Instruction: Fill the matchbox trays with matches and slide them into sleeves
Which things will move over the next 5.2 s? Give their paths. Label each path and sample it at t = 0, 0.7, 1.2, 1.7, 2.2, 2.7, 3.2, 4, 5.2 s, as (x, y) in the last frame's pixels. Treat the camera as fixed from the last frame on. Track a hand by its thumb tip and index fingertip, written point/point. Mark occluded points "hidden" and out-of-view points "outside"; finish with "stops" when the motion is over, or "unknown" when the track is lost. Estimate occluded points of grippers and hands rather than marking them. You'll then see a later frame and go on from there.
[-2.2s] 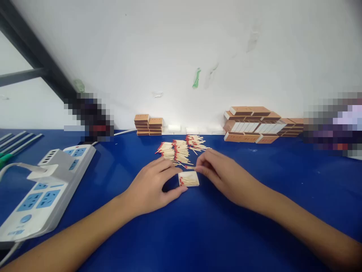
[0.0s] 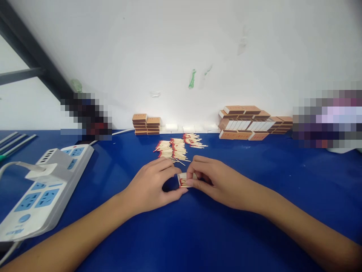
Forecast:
small bunch of red-tipped matches: (196, 146) (196, 145) (197, 155) (186, 178) (187, 182) (189, 181) (190, 184) hidden hidden
pair of red-tipped matches: hidden hidden hidden hidden (199, 154) (199, 154) (199, 154) (199, 155) (190, 182)
left hand: (185, 187)/(183, 177) (187, 194)/(186, 180) (185, 186)/(182, 174) (185, 187)/(182, 175) (187, 190)/(183, 180) (187, 190)/(185, 179) (189, 194)/(187, 181) stops
right hand: (188, 181)/(192, 185) (198, 148)/(200, 145) (201, 154)/(204, 157) (192, 177)/(193, 179) (190, 180)/(191, 183) (193, 182)/(195, 181) (193, 180)/(193, 182) (201, 158)/(203, 157) (197, 178)/(199, 183)

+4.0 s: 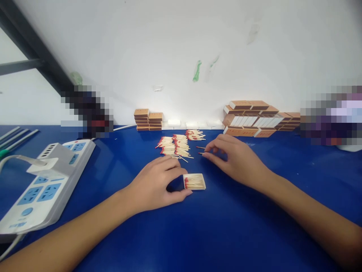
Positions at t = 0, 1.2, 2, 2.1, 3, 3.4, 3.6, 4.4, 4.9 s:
pair of red-tipped matches: (203, 152) (193, 179) hidden hidden hidden hidden hidden hidden hidden
red-tipped match: hidden (187, 157) (186, 158) (186, 159) (188, 159) (191, 174) (190, 175) hidden hidden
left hand: (190, 192)/(189, 177) (190, 192)/(187, 178) (192, 194)/(187, 180) (190, 189)/(184, 176) (189, 190)/(184, 177) (188, 185)/(183, 174) (188, 185)/(183, 174) (191, 193)/(187, 179) (188, 185)/(183, 173)
right hand: (204, 155)/(206, 154) (200, 175)/(202, 180) (190, 158)/(194, 161) (193, 159)/(198, 162) (193, 158)/(195, 161) (196, 167)/(199, 171) (195, 174)/(197, 175) (194, 165)/(195, 165) (199, 159)/(201, 162)

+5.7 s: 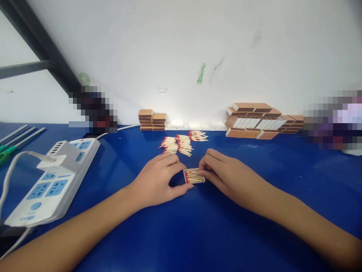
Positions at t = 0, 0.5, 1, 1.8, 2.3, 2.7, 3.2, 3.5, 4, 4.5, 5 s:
white matchbox tray: (194, 176) (197, 184) (193, 174) (196, 183) (195, 180) stops
small bunch of red-tipped matches: (186, 153) (183, 152) (194, 160) (194, 163) (195, 162) (194, 170) (194, 174) (193, 175) (194, 175) (193, 177) hidden
left hand: (193, 184)/(186, 173) (194, 193)/(189, 181) (191, 182)/(186, 172) (195, 194)/(188, 180) (194, 190)/(188, 178) (193, 187)/(189, 176) stops
right hand: (201, 172)/(203, 175) (182, 152)/(187, 153) (199, 160)/(201, 164) (198, 161)/(201, 164) (199, 162)/(202, 163) (200, 166)/(204, 170) (200, 171)/(200, 176) (198, 173)/(201, 177) (195, 172)/(198, 175) (196, 175)/(199, 177) (203, 146)/(201, 147)

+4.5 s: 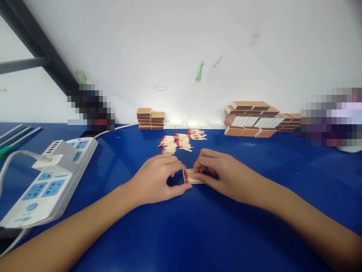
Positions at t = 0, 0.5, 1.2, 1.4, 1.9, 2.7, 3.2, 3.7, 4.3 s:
small bunch of red-tipped matches: hidden (196, 137) (204, 138) (195, 163) (193, 172) (193, 173) (193, 173) (193, 174) hidden
right hand: (195, 174)/(198, 176) (202, 145)/(200, 145) (206, 139)/(209, 143) (201, 161)/(204, 166) (201, 170)/(203, 173) (199, 170)/(199, 174) (202, 170)/(201, 172) (200, 173)/(192, 174) (201, 178)/(192, 180)

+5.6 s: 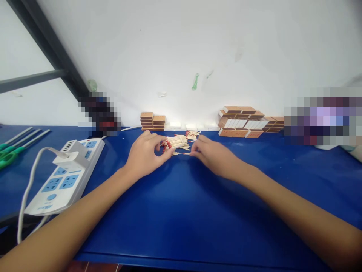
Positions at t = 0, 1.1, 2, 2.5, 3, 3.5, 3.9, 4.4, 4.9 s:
white matchbox tray: (171, 145) (190, 167) (190, 167) (189, 166) (188, 154) (189, 155) (189, 158) (183, 161) hidden
orange matchbox sleeve: (270, 119) (270, 119) (281, 111) (286, 107) (204, 145) (202, 151) (201, 152) (191, 158) (183, 148)
left hand: (174, 149)/(168, 143) (188, 173)/(185, 165) (187, 173)/(185, 165) (186, 172)/(184, 165) (185, 161)/(182, 152) (187, 165)/(183, 153) (190, 169)/(185, 154) (190, 171)/(186, 153) (180, 155)/(175, 143)
right hand: (193, 153)/(194, 154) (202, 156)/(198, 155) unknown

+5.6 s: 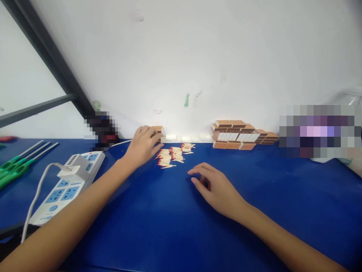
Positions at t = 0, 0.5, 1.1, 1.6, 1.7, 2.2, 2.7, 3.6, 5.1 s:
white matchbox tray: (206, 139) (206, 139) (178, 172) (180, 183) stops
red-tipped match: hidden hidden hidden (188, 146) (188, 146) (191, 146) (179, 183) stops
left hand: (162, 144)/(162, 137) (175, 178)/(176, 174) (178, 182)/(176, 164) (179, 191)/(179, 180) (179, 191)/(179, 180) (178, 188)/(178, 178) (179, 187)/(177, 177) (178, 188)/(177, 175) (179, 189)/(177, 179)
right hand: (195, 178)/(188, 176) (207, 144)/(206, 145) (186, 171)/(186, 174) (193, 147)/(191, 145) (193, 147)/(192, 147) (192, 147)/(194, 149) (186, 172)/(185, 174) (190, 154)/(190, 153) (178, 160)/(182, 161)

